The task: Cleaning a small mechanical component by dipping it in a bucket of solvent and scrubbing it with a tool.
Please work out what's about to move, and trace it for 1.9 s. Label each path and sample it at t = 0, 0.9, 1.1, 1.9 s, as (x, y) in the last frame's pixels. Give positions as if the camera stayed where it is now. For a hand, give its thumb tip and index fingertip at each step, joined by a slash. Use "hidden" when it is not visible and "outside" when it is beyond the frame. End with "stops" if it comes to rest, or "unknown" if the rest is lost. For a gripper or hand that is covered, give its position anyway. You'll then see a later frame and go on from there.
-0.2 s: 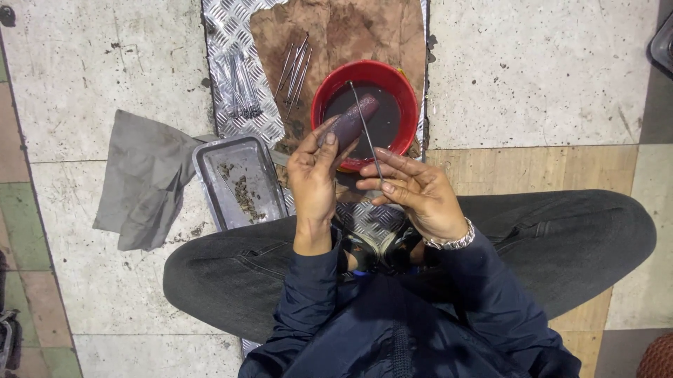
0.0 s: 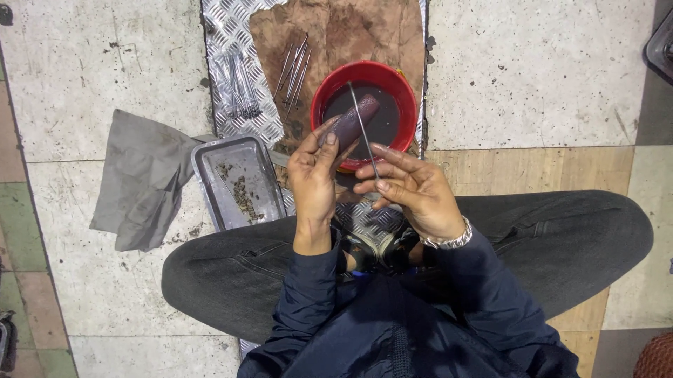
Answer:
thin metal spoke: (365, 133) (373, 47) stops
right hand: (382, 184)/(375, 146) (403, 82)/(383, 54) (402, 79)/(383, 54) (394, 80)/(385, 56)

